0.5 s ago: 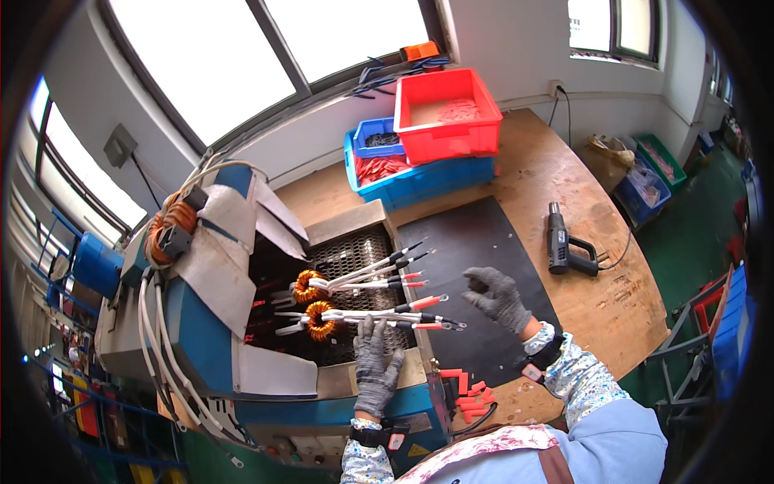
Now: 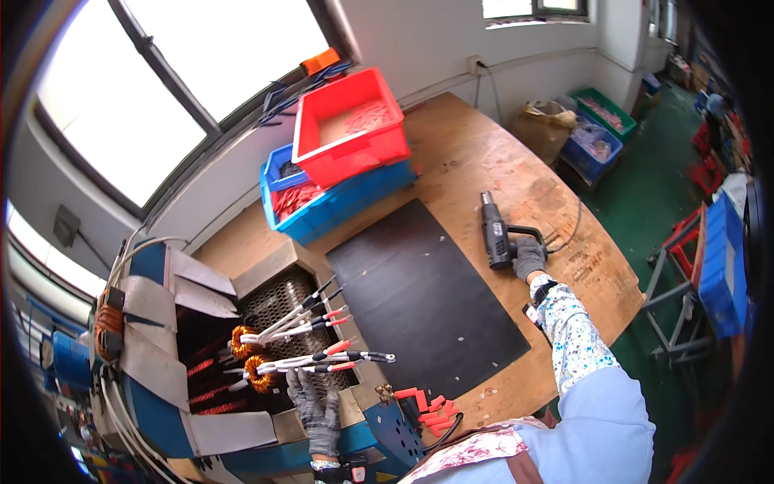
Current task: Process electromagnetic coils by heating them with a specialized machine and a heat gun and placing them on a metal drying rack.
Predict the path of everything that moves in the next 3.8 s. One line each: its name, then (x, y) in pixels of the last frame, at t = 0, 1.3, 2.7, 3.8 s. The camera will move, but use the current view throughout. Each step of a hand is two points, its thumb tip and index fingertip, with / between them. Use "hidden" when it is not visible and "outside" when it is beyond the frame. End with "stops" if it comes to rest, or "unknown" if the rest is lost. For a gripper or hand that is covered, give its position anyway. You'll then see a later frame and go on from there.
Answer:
dark gray heat gun: (497, 236) (434, 415) (410, 425) (408, 424)
left hand: (334, 395)/(298, 373) (324, 441)/(332, 419) unknown
right hand: (512, 258)/(516, 243) (463, 421)/(474, 391) (443, 423)/(454, 398) (447, 429)/(459, 403)

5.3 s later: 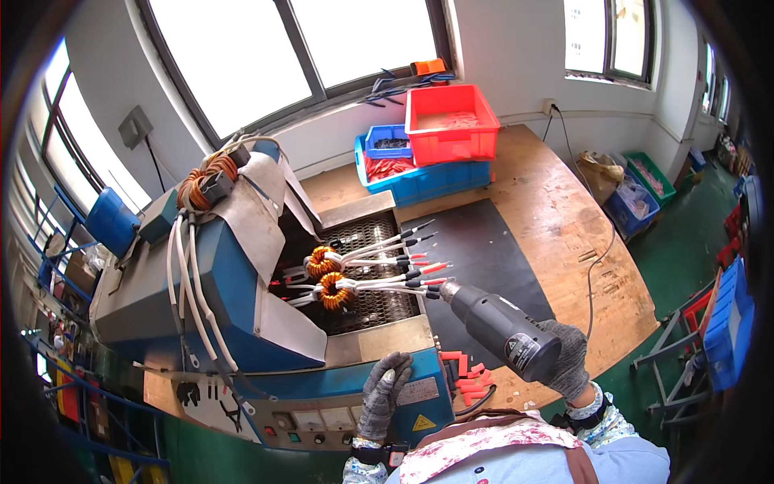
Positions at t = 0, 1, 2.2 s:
dark gray heat gun: (505, 329) (510, 304) (518, 297)
right hand: (520, 358)/(533, 332) (520, 341)/(538, 307) (532, 331)/(546, 298)

